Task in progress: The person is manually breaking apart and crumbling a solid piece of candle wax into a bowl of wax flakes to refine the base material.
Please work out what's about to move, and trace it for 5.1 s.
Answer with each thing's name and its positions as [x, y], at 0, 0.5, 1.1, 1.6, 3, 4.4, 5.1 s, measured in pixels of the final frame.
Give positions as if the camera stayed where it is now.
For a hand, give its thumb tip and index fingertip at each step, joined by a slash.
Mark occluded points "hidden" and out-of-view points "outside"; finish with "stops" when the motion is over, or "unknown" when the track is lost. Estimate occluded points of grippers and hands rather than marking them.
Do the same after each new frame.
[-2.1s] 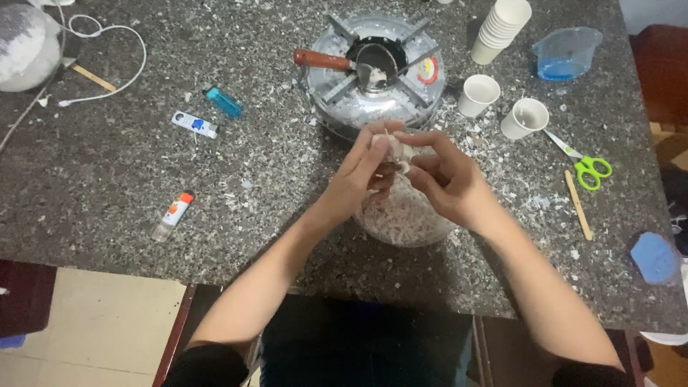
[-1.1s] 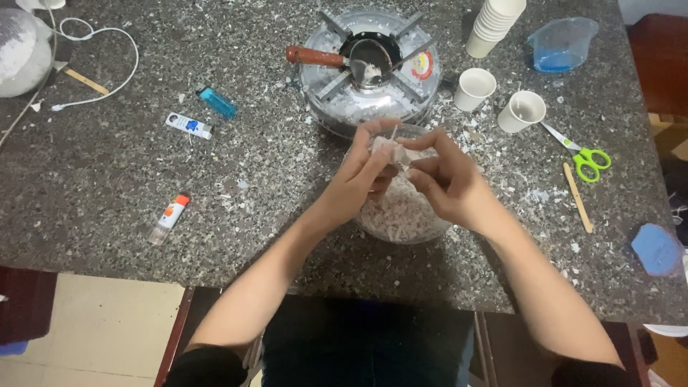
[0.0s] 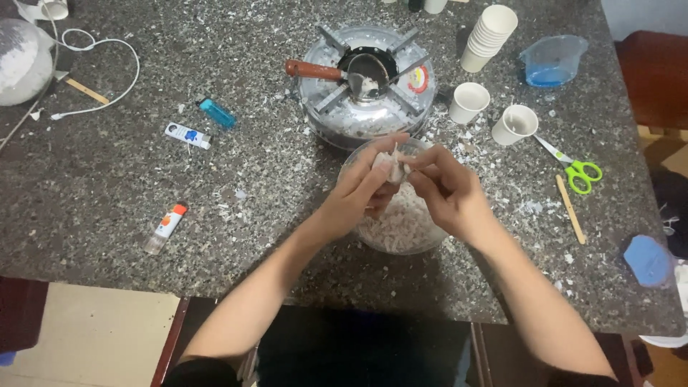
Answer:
small metal blade: [406, 170] [406, 169] [415, 171] [410, 176] [416, 165] hidden [397, 183]
right hand: [416, 174]/[409, 166] [418, 175]/[409, 166] [429, 175]/[415, 161] [420, 184]/[411, 161] [427, 175]/[414, 163] [408, 174]/[397, 151] [404, 185]/[395, 158]

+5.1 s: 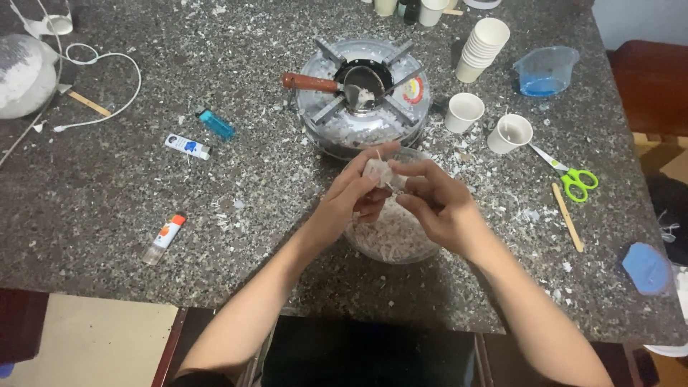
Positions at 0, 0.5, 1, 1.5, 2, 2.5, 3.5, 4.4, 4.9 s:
small metal blade: [391, 193] [394, 196] [403, 185] [404, 181] [399, 193] [400, 190] [402, 183] [403, 183] [406, 179]
right hand: [398, 195]/[389, 169] [402, 200]/[395, 173] [410, 196]/[401, 180] [409, 190]/[401, 178] [407, 201]/[396, 169] [415, 196]/[402, 170] [407, 189]/[399, 174] [413, 188]/[400, 173] [414, 188]/[402, 172]

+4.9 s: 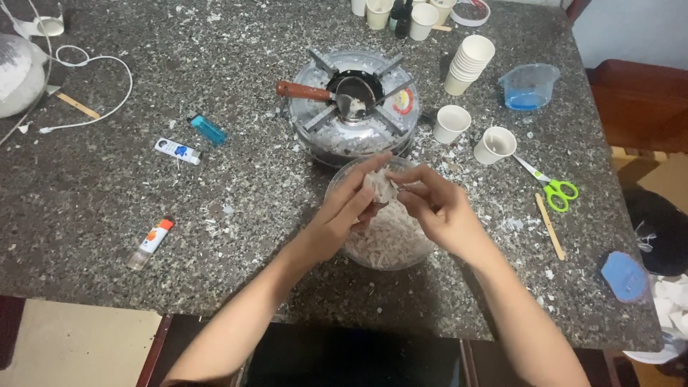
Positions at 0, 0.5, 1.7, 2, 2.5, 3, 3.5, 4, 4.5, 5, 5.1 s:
white wax candle piece with wick: [380, 185] [377, 187] [379, 181] [380, 185] [379, 185] [377, 183] [383, 188] [371, 173] [366, 176] [370, 184] [376, 190]
left hand: [368, 186]/[388, 155] [366, 182]/[393, 157] [384, 196]/[388, 160] [388, 202]/[390, 166] [384, 199]/[388, 166] [382, 195]/[388, 167] [389, 200]/[389, 170] [381, 186]/[373, 163] [354, 179]/[378, 153] [363, 184]/[383, 166] [362, 187]/[379, 165]
right hand: [403, 196]/[392, 180] [401, 198]/[388, 185] [401, 196]/[394, 175] [403, 190]/[397, 180] [403, 195]/[397, 180] [398, 199]/[393, 178] [403, 186]/[396, 174] [408, 176]/[391, 164] [393, 199]/[387, 184] [384, 207]/[378, 172] [383, 209]/[374, 166]

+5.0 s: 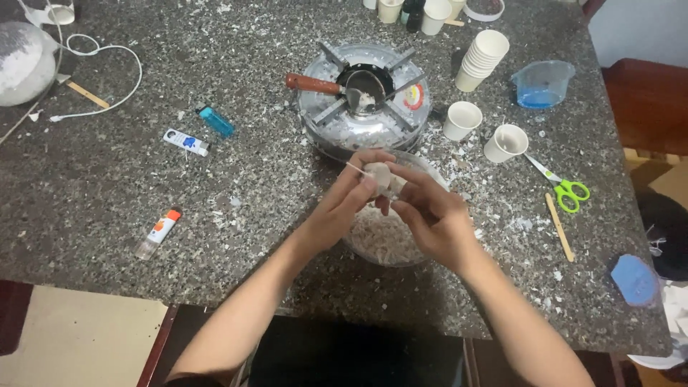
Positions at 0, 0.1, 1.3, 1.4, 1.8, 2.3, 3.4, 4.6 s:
white wax candle piece with wick: [378, 178] [384, 184] [380, 190] [380, 184] [382, 192] [380, 183] [367, 166] [387, 175]
small metal blade: hidden hidden [396, 193] [388, 204] [398, 189] [385, 206] hidden hidden
left hand: [371, 179]/[392, 161] [370, 182]/[388, 160] [378, 183]/[401, 159] [371, 177]/[393, 150] [379, 185]/[401, 158] [368, 174]/[385, 142] [368, 170]/[368, 153] [401, 193]/[389, 174]
right hand: [392, 203]/[387, 167] [390, 204]/[382, 161] [394, 204]/[385, 177] [391, 211]/[382, 170] [405, 197]/[394, 181] [393, 213]/[385, 171] [407, 191]/[415, 170] [406, 191]/[398, 170]

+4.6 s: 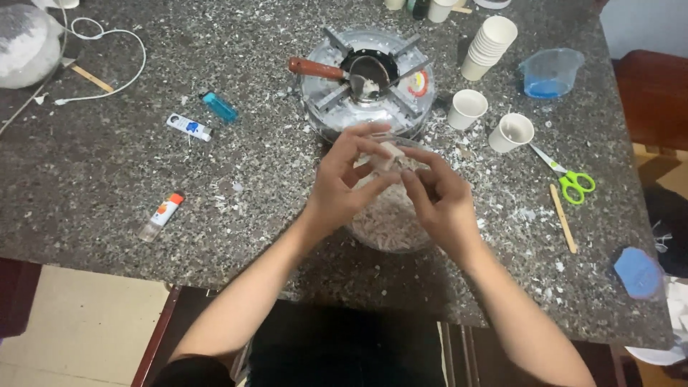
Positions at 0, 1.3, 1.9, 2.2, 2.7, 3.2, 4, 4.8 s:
white wax candle piece with wick: [388, 158] [391, 165] stops
small metal blade: hidden hidden [400, 182] [412, 170] [402, 176] [405, 174] [406, 175] [402, 189]
left hand: [402, 176]/[391, 157] [401, 184]/[395, 138] [401, 188]/[396, 143] [407, 194]/[403, 148] [398, 184]/[396, 141] [403, 186]/[401, 147] [405, 199]/[404, 152] [408, 196]/[402, 146]
right hand: [407, 175]/[400, 154] [403, 179]/[398, 149] [405, 186]/[401, 159] [422, 179]/[414, 164] [412, 183]/[404, 160] [416, 176]/[408, 160] [417, 182]/[410, 167] [410, 195]/[402, 157]

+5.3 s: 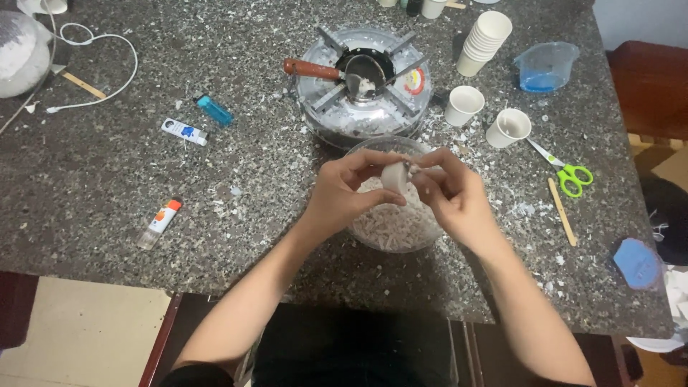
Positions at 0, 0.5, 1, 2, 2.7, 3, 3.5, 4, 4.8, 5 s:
white wax candle piece with wick: [394, 177] [393, 171] [392, 165] [394, 167] [374, 151] [374, 152] [387, 165] [385, 161] [383, 167] [383, 170]
small metal blade: [411, 172] [401, 191] [400, 188] [400, 184] [423, 154] [395, 151] [399, 162] [399, 170] hidden hidden
left hand: [409, 204]/[403, 156] [404, 197]/[398, 150] [398, 186]/[394, 134] [394, 182]/[396, 135] [373, 156]/[379, 117] [385, 166]/[387, 134] [398, 188]/[388, 145] [396, 183]/[393, 138] [359, 149]/[397, 136] [363, 155]/[398, 141]
right hand: [420, 179]/[412, 168] [409, 194]/[400, 155] [402, 187]/[396, 148] [410, 185]/[406, 166] [428, 170]/[420, 155] [402, 157]/[395, 160] [404, 170]/[400, 172] [405, 170]/[395, 190] [394, 184]/[389, 152] [391, 180]/[378, 153]

